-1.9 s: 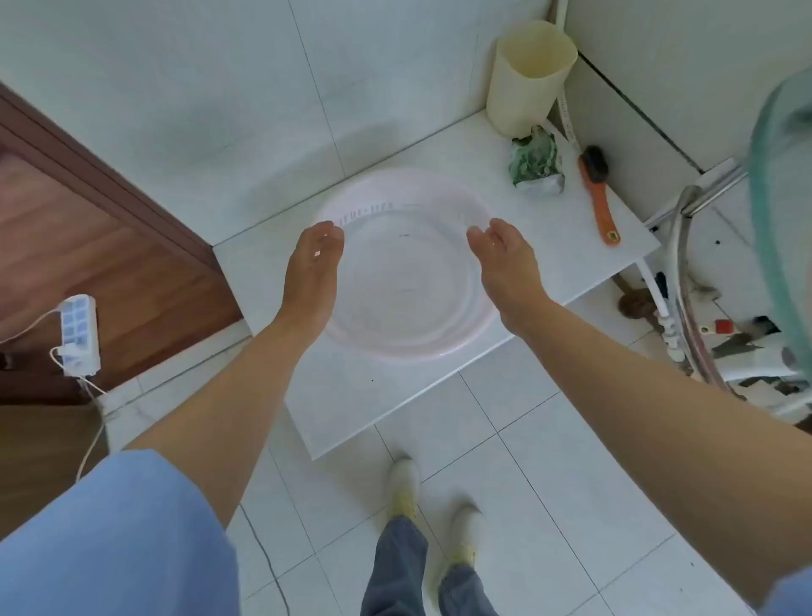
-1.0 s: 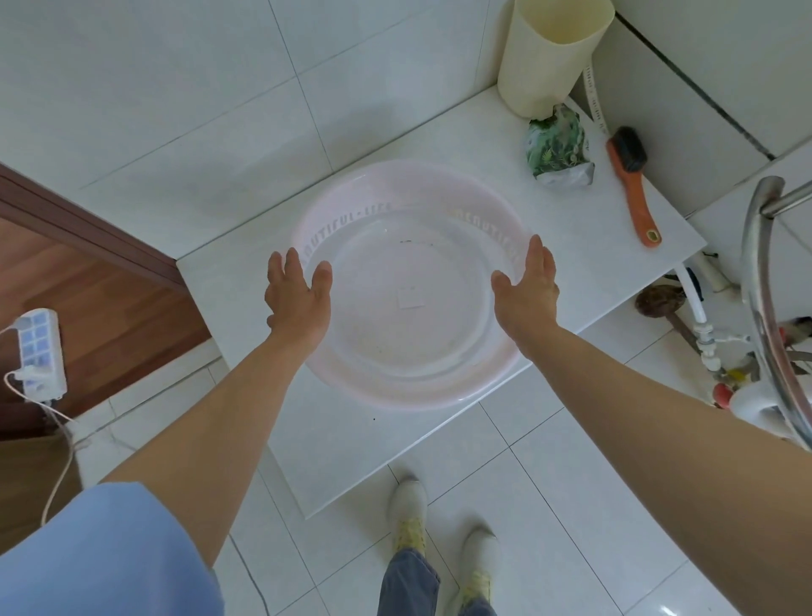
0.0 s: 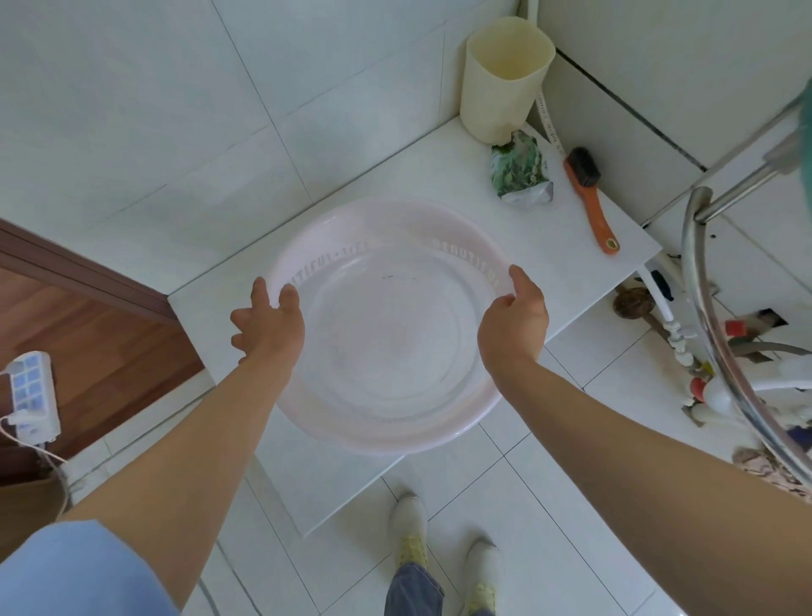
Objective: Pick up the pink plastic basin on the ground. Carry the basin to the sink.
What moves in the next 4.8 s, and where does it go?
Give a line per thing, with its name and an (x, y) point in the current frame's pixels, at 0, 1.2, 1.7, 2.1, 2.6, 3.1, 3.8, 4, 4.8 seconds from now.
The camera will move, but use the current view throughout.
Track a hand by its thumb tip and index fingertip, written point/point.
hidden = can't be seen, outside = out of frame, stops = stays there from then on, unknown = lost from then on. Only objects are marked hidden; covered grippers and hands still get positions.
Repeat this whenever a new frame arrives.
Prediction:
pink plastic basin: (392, 326) (533, 399) hidden hidden hidden hidden hidden hidden hidden
left hand: (281, 286)/(254, 279) (75, 149)/(106, 173) unknown
right hand: (514, 302)/(516, 265) outside unknown

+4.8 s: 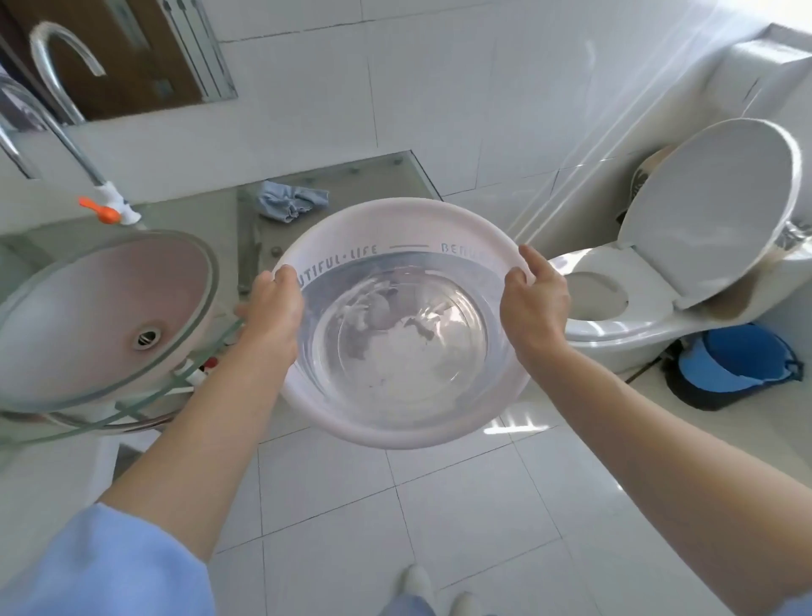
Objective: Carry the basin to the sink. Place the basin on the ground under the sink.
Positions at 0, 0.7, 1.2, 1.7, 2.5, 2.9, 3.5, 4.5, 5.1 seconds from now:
pink plastic basin: (405, 324) (477, 293) (525, 288) (532, 321) (486, 378) (450, 395) (432, 400) stops
left hand: (281, 271)/(283, 277) (382, 238)/(374, 242) (441, 252)/(425, 255) (461, 277)/(449, 275) (435, 347)/(427, 340) (405, 371)/(407, 369) (392, 385)/(382, 379) (382, 403)/(377, 388) (385, 405)/(380, 394)
right hand: (521, 272)/(523, 244) (583, 260)/(587, 235) (616, 252)/(618, 229) (622, 303)/(626, 283) (546, 370)/(549, 355) (500, 386)/(501, 374) (476, 386)/(474, 375) (461, 386)/(463, 375) (452, 400)/(457, 386)

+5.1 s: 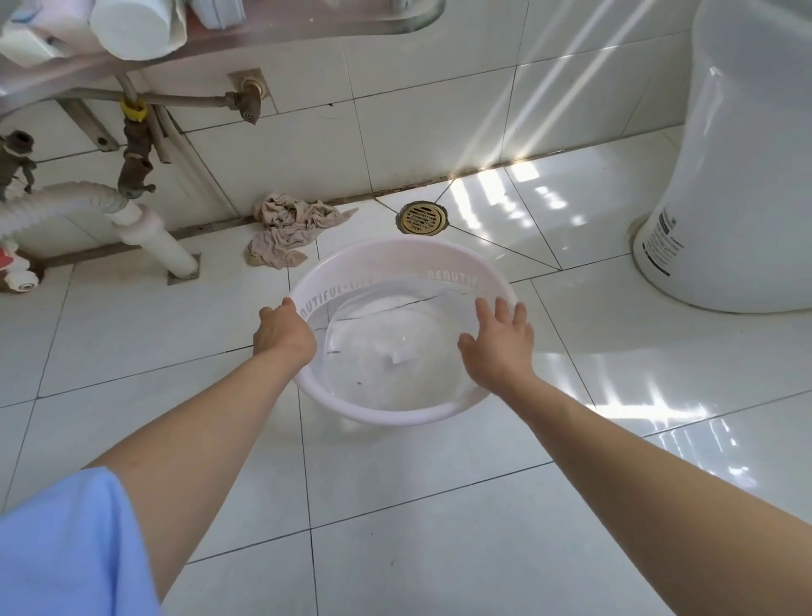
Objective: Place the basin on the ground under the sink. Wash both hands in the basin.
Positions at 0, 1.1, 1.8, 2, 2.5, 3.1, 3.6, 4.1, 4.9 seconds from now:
pink plastic basin: (402, 330) (403, 324) (400, 318) (399, 312) (398, 299) (395, 290) (397, 286) (396, 284) (392, 273)
left hand: (290, 334)/(285, 307) (303, 339)/(302, 320) (353, 386)/(364, 354) (342, 367)/(348, 350) (349, 328)/(353, 313) (346, 294)/(342, 285) (335, 278)/(344, 254) (333, 258)/(341, 239) (321, 234)/(330, 220)
right hand: (469, 331)/(483, 297) (419, 413)/(416, 367) (416, 383)/(412, 340) (431, 369)/(432, 353) (433, 335)/(432, 321) (443, 302)/(442, 293) (463, 286)/(441, 266) (476, 281)/(442, 254) (463, 264)/(430, 236)

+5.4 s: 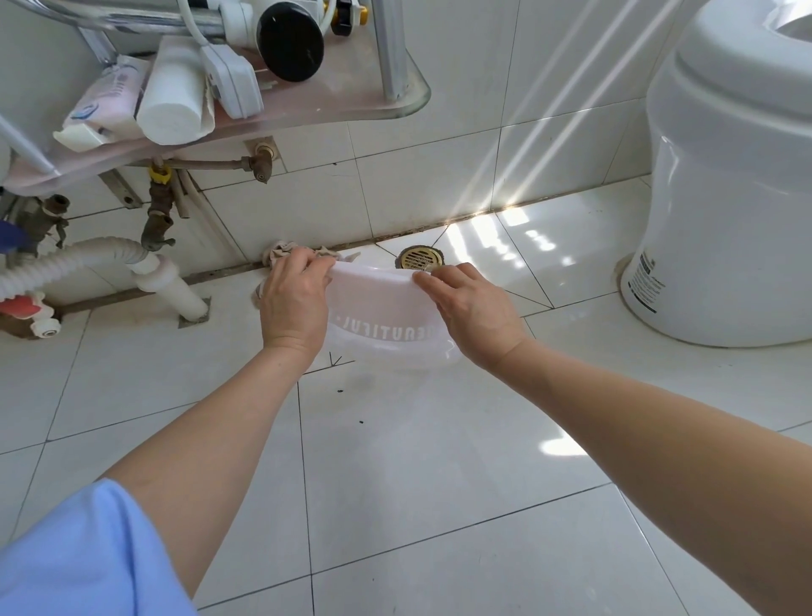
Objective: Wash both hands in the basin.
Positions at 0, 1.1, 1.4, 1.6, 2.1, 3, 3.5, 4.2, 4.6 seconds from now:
pink plastic basin: (387, 315) (395, 300) (397, 295) (397, 293) (400, 287) (405, 277) (405, 274) (392, 265) (398, 252)
left hand: (319, 275)/(326, 262) (340, 255)/(343, 230) (357, 240)/(348, 218) (371, 230)/(352, 210) (381, 223)/(359, 199) (397, 215)/(377, 187) (404, 219)/(386, 189) (408, 211)/(389, 177) (433, 223)/(431, 182)
right hand: (449, 299)/(419, 275) (462, 286)/(434, 261) (461, 278)/(436, 257) (461, 277)/(437, 255) (469, 272)/(446, 250) (472, 258)/(458, 241) (473, 272)/(460, 256) (457, 275)/(447, 261) (455, 292)/(443, 271)

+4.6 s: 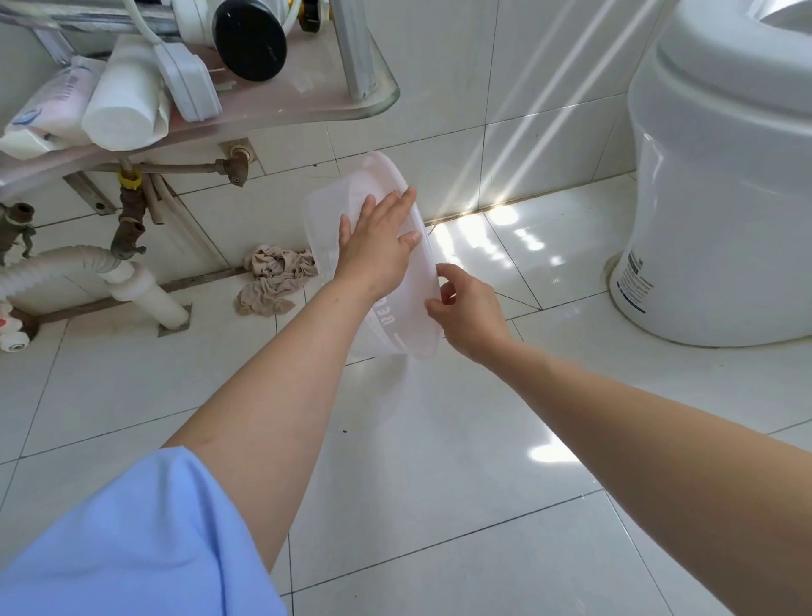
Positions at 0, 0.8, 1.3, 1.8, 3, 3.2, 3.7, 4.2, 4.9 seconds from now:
pink plastic basin: (374, 258) (386, 259) (387, 259) (391, 260) (389, 262) (391, 262) stops
left hand: (410, 228)/(407, 184) (428, 239)/(435, 193) (429, 243)/(438, 196) (435, 245)/(445, 200) (431, 255)/(449, 214) (431, 256)/(453, 215) (432, 258)/(455, 217) (434, 263)/(460, 221) (435, 264)/(462, 223)
right hand: (434, 299)/(422, 277) (433, 278)/(432, 278) (430, 279)/(443, 271) (433, 283)/(437, 290) (418, 317)/(421, 313) (418, 318)/(421, 314) (419, 318)/(421, 314) (419, 321)/(423, 319) (421, 324)/(423, 321)

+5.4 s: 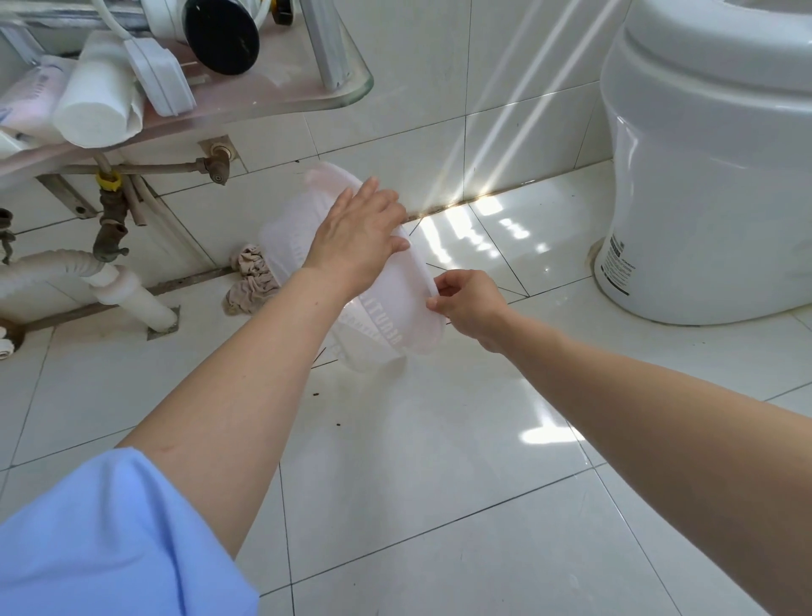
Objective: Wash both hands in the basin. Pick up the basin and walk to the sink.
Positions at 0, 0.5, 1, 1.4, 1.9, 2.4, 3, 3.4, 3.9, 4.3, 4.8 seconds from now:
pink plastic basin: (357, 269) (363, 302) (351, 324) (371, 325) (375, 336) (381, 356) (382, 363) stops
left hand: (401, 232)/(400, 213) (387, 253)/(371, 245) (379, 299)/(349, 292) (378, 368)/(352, 356) (374, 409)/(365, 398) (378, 448)/(373, 435) (358, 419)/(363, 366) (352, 376)/(328, 328) (331, 354)/(293, 318) (321, 351)/(284, 324) (312, 350)/(273, 333)
right hand: (429, 301)/(427, 296) (441, 293)/(431, 282) (437, 310)/(424, 297) (437, 349)/(426, 333) (444, 384)/(432, 370) (447, 390)/(436, 352) (448, 394)/(446, 331) (435, 365)/(442, 314) (427, 343)/(446, 300) (439, 333)/(457, 307) (456, 334)/(481, 305)

